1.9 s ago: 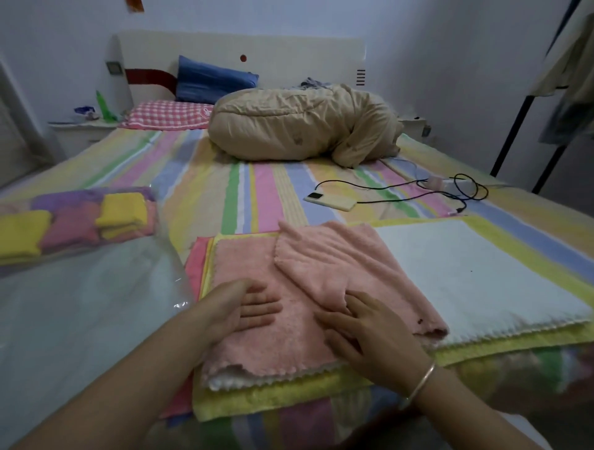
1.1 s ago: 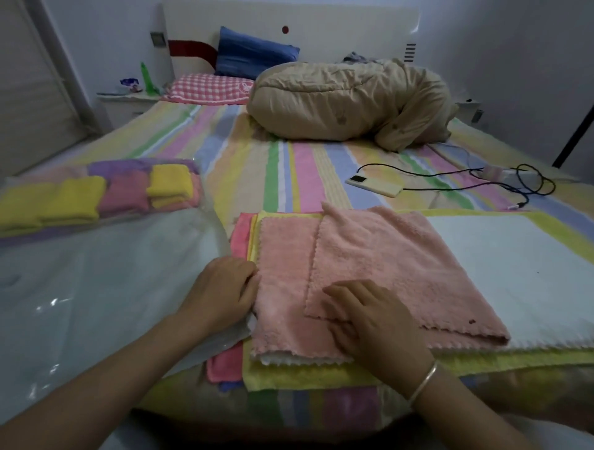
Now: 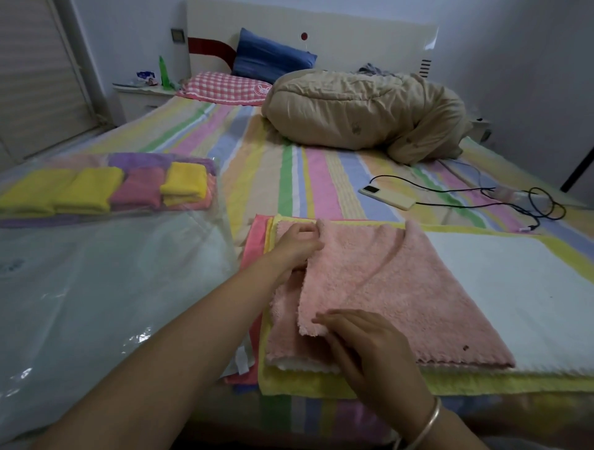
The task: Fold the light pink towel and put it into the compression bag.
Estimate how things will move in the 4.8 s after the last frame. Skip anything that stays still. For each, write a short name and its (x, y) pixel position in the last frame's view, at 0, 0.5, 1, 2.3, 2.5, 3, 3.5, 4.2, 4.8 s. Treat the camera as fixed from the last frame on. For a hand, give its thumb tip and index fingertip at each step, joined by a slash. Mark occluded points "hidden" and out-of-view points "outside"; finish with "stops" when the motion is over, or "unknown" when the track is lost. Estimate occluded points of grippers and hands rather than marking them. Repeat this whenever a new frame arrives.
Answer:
light pink towel: (381, 292) (374, 288) (367, 286) (367, 299) (367, 299) (369, 278) (364, 273) (351, 249) (357, 251)
left hand: (322, 243)/(320, 231) (283, 249)/(291, 228) (280, 245)/(281, 222) (345, 263)/(341, 237) (344, 264)/(341, 239) (470, 345)/(444, 304) (286, 293)/(283, 290) (291, 216)/(278, 233) (353, 219)/(360, 191)
right hand: (329, 332)/(315, 322) (309, 336)/(297, 326) (323, 311)/(310, 293) (437, 256)/(424, 234) (456, 308)/(455, 264) (467, 297)/(450, 287) (460, 243)/(444, 257) (418, 211)/(414, 236) (412, 235)/(424, 260)

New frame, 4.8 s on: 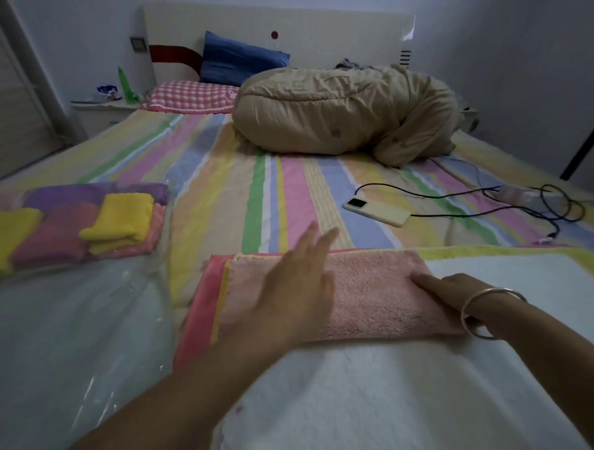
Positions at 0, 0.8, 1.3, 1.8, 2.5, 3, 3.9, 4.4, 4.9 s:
light pink towel: (343, 295) (276, 300) (282, 297) (298, 359) (283, 384) (280, 387) (297, 432) outside outside
clear plastic compression bag: (84, 311) (84, 311) (84, 311) (84, 311) (15, 339) (14, 331) (58, 316) (56, 312) (57, 307)
left hand: (331, 263)/(337, 222) (223, 259)/(245, 274) (246, 279)/(241, 270) (259, 293)/(267, 252) outside/(172, 382) (58, 378)/(84, 379) outside/(102, 424) outside outside
right hand: (412, 269)/(431, 299) (235, 282)/(254, 279) (297, 276)/(316, 289) (306, 354)/(318, 357) (302, 369)/(308, 343) (298, 386)/(304, 358) outside/(317, 386) outside outside

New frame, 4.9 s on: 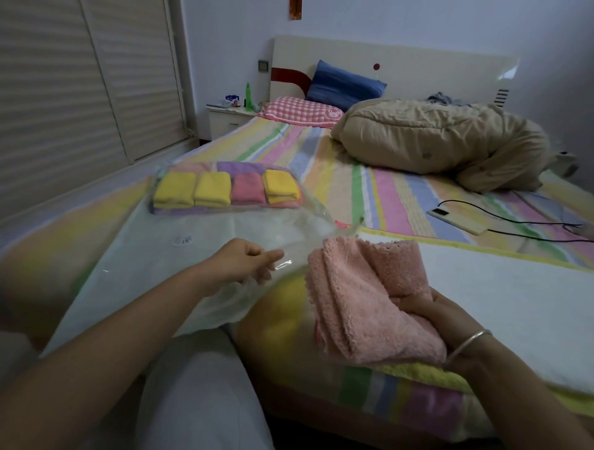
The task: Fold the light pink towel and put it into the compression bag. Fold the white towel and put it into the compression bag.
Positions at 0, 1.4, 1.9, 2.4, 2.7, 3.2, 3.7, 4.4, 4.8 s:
light pink towel: (371, 300) hidden hidden (196, 238) (180, 229) (161, 218) (166, 211) (165, 219) (165, 219)
clear plastic compression bag: (204, 243) (224, 249) (237, 247) (216, 237) (216, 238) (211, 237) (206, 237) (217, 244) (206, 243)
left hand: (285, 254)/(271, 274) (233, 183)/(246, 186) (119, 217)/(122, 221) (130, 221)/(138, 228) (129, 231)/(129, 227) (129, 231)/(129, 227) (127, 229)/(128, 226) (134, 219)/(124, 208) (356, 254)/(361, 247)

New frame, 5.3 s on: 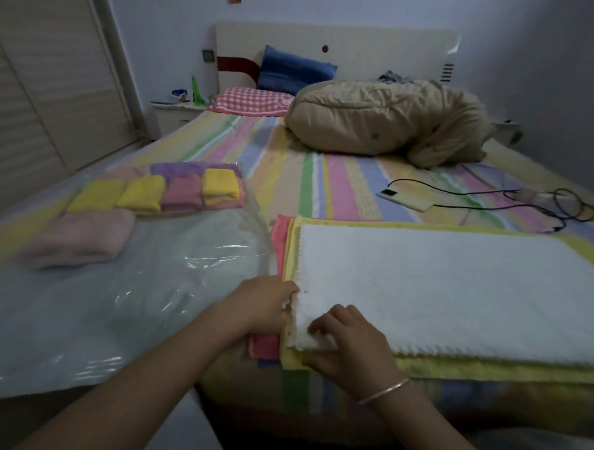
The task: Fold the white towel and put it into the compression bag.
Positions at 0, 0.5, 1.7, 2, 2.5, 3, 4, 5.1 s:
white towel: (441, 292) (439, 292) (423, 279) (425, 268) (422, 267) (373, 269) (381, 286) (370, 287)
left hand: (292, 311)/(302, 289) (315, 289)/(328, 261) (316, 255)/(319, 259) (310, 249)/(322, 255) (301, 259)/(308, 259) (329, 301)/(321, 311) (350, 246)/(359, 246) (307, 242)/(304, 225)
right hand: (305, 361)/(315, 339) (338, 306)/(342, 314) (545, 332)/(544, 317) (513, 324)/(530, 297) outside (465, 307)/(454, 286) (361, 340)/(350, 328) (351, 352)/(333, 342)

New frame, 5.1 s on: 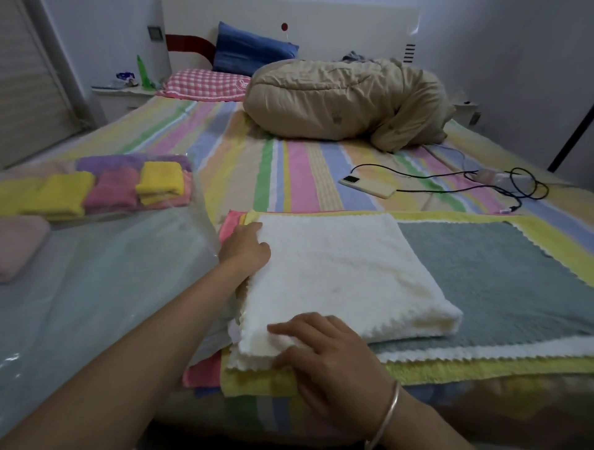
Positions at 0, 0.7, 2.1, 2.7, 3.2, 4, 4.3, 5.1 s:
white towel: (339, 278) (339, 276) (343, 288) (343, 278) (365, 302) (339, 271) (345, 268) (322, 272)
left hand: (261, 240)/(258, 221) (348, 295)/(348, 268) (284, 356)/(301, 343) (244, 332)/(261, 315) (273, 287)/(273, 293) (268, 232)/(257, 219) (342, 248)/(341, 220) (270, 237)/(282, 232)
right hand: (301, 372)/(281, 362) (447, 319)/(445, 316) (469, 342)/(453, 332) (475, 300)/(465, 290) (512, 285)/(507, 276) (407, 229)/(412, 229) (406, 249)/(428, 272) (294, 257)/(305, 240)

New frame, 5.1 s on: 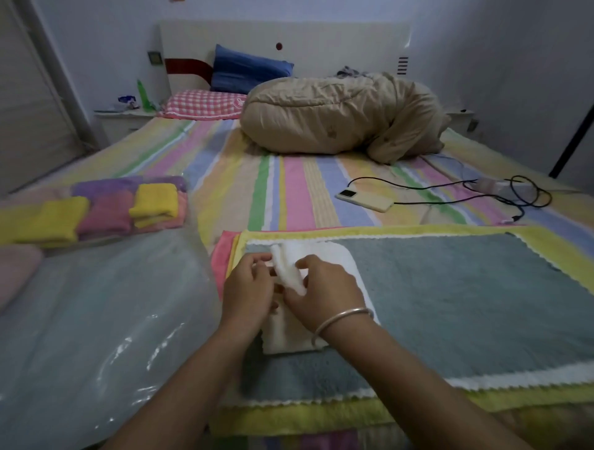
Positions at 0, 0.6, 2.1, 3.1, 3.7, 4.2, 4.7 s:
white towel: (314, 295) (295, 301) (1, 333) (10, 365) (14, 370) (41, 313) (61, 273)
clear plastic compression bag: (102, 297) (102, 297) (43, 326) (17, 325) (33, 310) outside (65, 307)
left hand: (259, 260)/(272, 254) (266, 280)/(255, 258) outside outside outside outside outside
right hand: (283, 282)/(295, 262) (296, 302)/(293, 270) (39, 357)/(40, 342) (30, 376)/(26, 361) (29, 373)/(49, 369) unknown

